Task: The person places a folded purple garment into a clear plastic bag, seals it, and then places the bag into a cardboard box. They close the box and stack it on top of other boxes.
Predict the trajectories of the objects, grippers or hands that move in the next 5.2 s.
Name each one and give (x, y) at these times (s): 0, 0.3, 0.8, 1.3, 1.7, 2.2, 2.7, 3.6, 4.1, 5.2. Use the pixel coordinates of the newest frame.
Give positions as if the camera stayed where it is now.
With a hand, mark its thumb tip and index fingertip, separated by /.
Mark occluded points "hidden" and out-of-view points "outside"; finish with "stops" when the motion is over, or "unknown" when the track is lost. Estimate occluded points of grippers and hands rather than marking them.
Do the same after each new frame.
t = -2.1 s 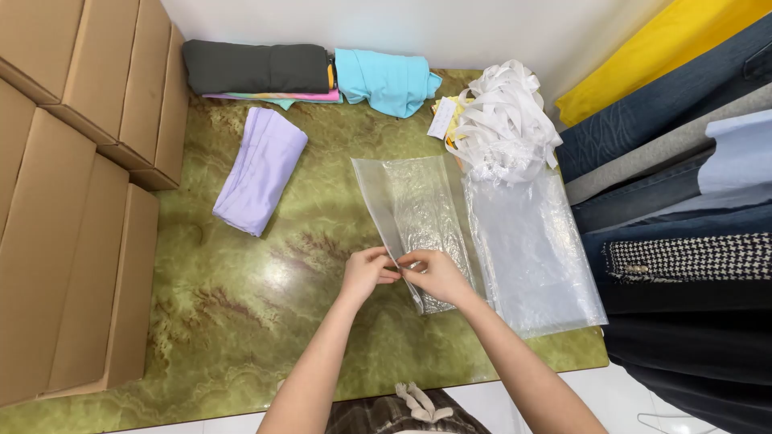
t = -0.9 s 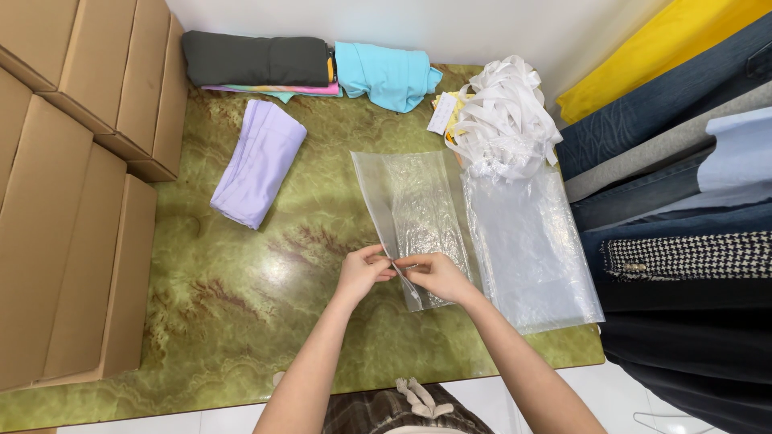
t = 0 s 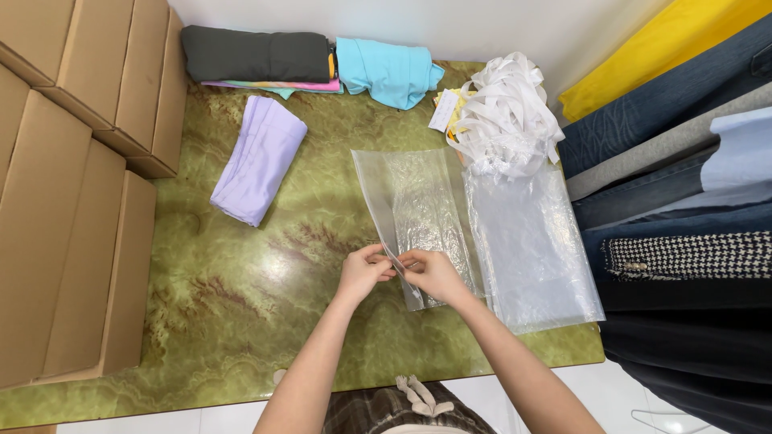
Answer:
clear plastic zip bag: (414, 223) (412, 225) (412, 231) (417, 232) (413, 230) (411, 230) stops
left hand: (391, 265)/(388, 247) (381, 265)/(372, 243) (389, 280)/(398, 252) (441, 294)/(454, 275) (442, 294)/(463, 281) (381, 259)/(391, 247) (355, 258)/(345, 242) (348, 250)/(342, 247) (348, 250)/(341, 246) (328, 240)/(329, 245)
right hand: (405, 278)/(394, 262) (390, 268)/(397, 274) (415, 267)/(423, 281) (409, 273)/(421, 290) (415, 274)/(427, 289) (404, 271)/(417, 285) (400, 268)/(411, 282) (400, 268)/(411, 280) (404, 267)/(415, 280) (397, 274)/(406, 285)

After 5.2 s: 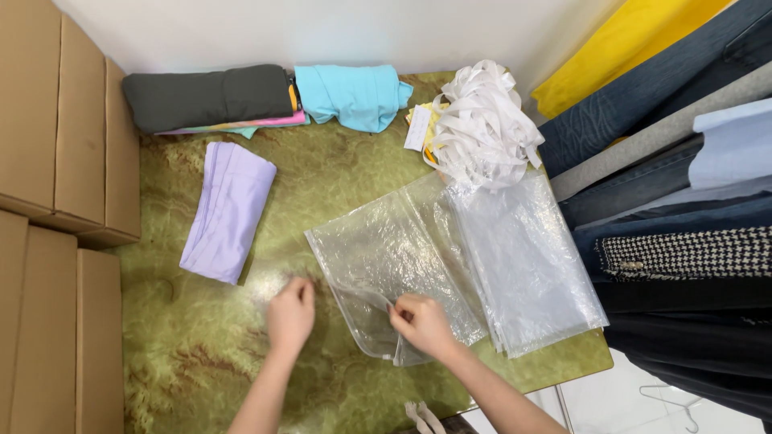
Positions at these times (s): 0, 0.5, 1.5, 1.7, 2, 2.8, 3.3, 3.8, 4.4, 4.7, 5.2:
clear plastic zip bag: (393, 268) (399, 266) (390, 271) (389, 273) (390, 276) (389, 282) (387, 282) (388, 281) (384, 291) (381, 300) (365, 297)
folded purple garment: (228, 211) (228, 211) (224, 202) (225, 205) (224, 218) (233, 324) (247, 326) (266, 356) (275, 368) (314, 333) (388, 284)
left hand: (312, 287)/(314, 290) (392, 188)/(397, 206) (248, 201)/(191, 182) (257, 227)/(197, 208) (253, 240)/(204, 221) (267, 316)/(218, 307) (284, 324)/(251, 315) (306, 340)/(270, 280) (319, 351)/(311, 299) (357, 309)/(341, 274) (405, 262)/(382, 245)
right hand: (390, 313)/(401, 323) (389, 312)/(396, 326) (369, 310)/(374, 319) (363, 313)/(367, 319) (364, 315)/(362, 323) (341, 316)/(356, 311) (350, 308)/(356, 311) (349, 307)/(354, 308) (360, 314)/(362, 319) (332, 340)/(339, 347) (308, 357)/(314, 367)

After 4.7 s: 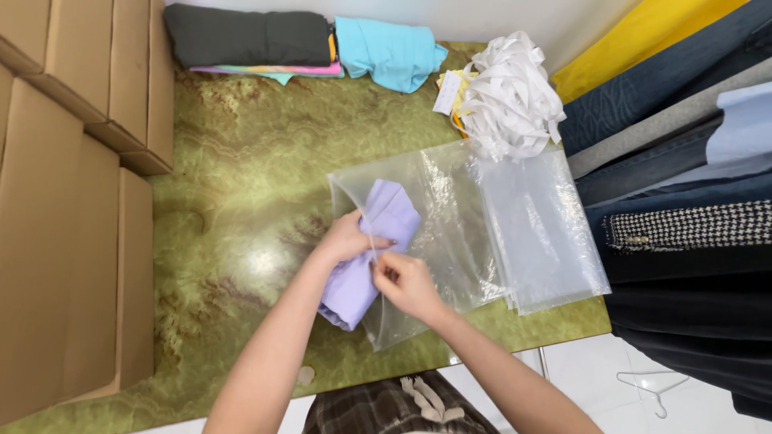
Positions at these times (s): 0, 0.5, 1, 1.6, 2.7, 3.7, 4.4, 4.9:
clear plastic zip bag: (422, 237) (417, 225) (422, 217) (404, 229) (389, 206) (388, 233) (399, 233) (432, 229)
folded purple garment: (369, 253) (439, 215) (506, 199) (487, 203) (475, 209) (473, 215) stops
left hand: (398, 245)/(378, 217) (442, 209)/(416, 196) (487, 215)/(467, 210) (278, 168)/(286, 186) (315, 223)/(312, 231) (306, 318)/(311, 326) (305, 285)/(306, 292) (395, 239)/(393, 240)
right hand: (373, 272)/(380, 278) (362, 275)/(368, 284) (376, 253)/(382, 263) (329, 269)/(337, 274) (432, 201)/(453, 172) (400, 253)/(409, 222) (368, 318)/(354, 283) (464, 246)/(452, 238)

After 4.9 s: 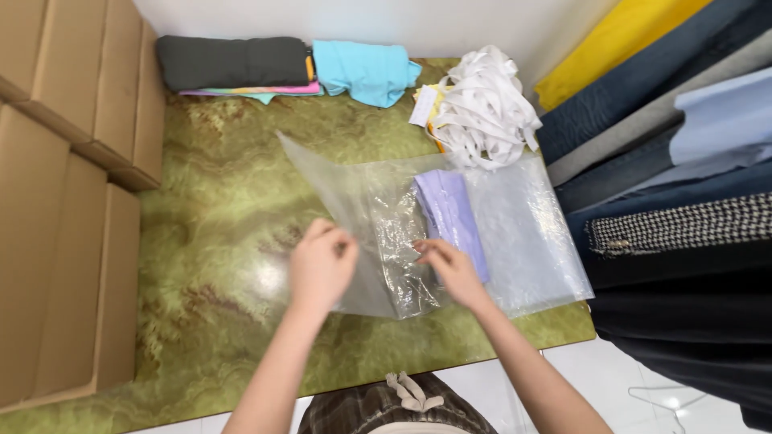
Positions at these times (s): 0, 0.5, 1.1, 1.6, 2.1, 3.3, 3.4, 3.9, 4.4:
clear plastic zip bag: (392, 235) (442, 224) (439, 213) stops
left hand: (352, 244)/(352, 246) (489, 268)/(480, 258) (442, 206)/(441, 176) (443, 205)/(440, 175) (440, 208)/(439, 178) (443, 211)/(438, 179) (441, 212)/(435, 180) stops
right hand: (426, 251)/(416, 244) (478, 228)/(477, 232) (451, 208)/(471, 186) (446, 215)/(467, 192) (444, 217)/(466, 194) stops

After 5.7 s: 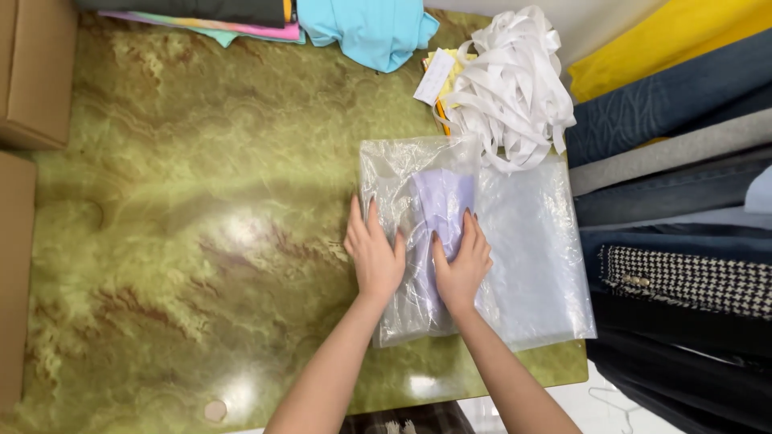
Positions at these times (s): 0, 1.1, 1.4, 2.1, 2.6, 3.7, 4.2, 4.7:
clear plastic zip bag: (421, 239) (433, 284) (528, 249) (537, 260) (535, 225) stops
folded purple garment: (444, 241) (434, 279) (527, 241) (546, 237) (542, 213) stops
left hand: (401, 232)/(374, 201) (397, 291)/(396, 290) (494, 250)/(493, 243) (494, 287)/(474, 253) (308, 298)/(270, 276) (6, 96)/outside (23, 95)/outside (19, 105)/outside
right hand: (435, 237)/(467, 215) (449, 297)/(463, 267) (557, 244)/(568, 228) (541, 246)/(568, 219) (393, 233)/(398, 215) unknown

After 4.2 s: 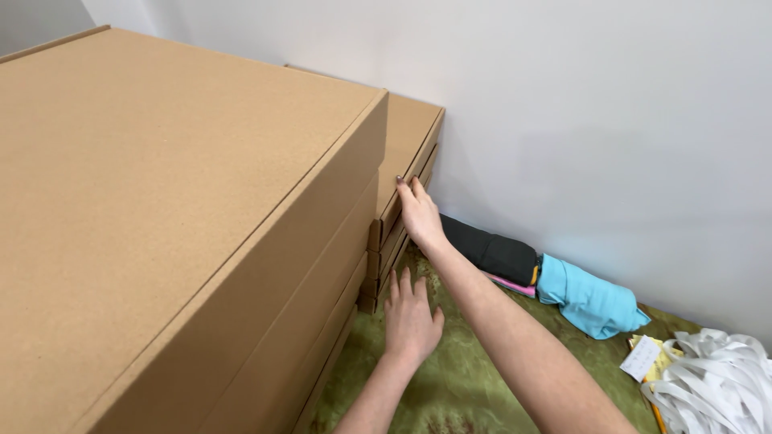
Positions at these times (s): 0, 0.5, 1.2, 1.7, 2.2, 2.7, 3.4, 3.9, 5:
flat brown cardboard box: (404, 145) (406, 143) (408, 145) (412, 151) (431, 172) (436, 176) (469, 190) (595, 336) outside
left hand: (437, 307)/(421, 278) (430, 310)/(415, 287) (424, 324)/(413, 306) (411, 330)/(402, 315) (411, 338)/(404, 325) (410, 344)/(403, 327) (413, 347)/(406, 336) (394, 351)/(403, 339) outside
right hand: (400, 177)/(414, 176) (398, 178)/(406, 179) (397, 184)/(404, 199) (412, 177)/(414, 199) (483, 203)/(474, 216) (467, 204)/(465, 209) (550, 241)/(541, 239) outside outside

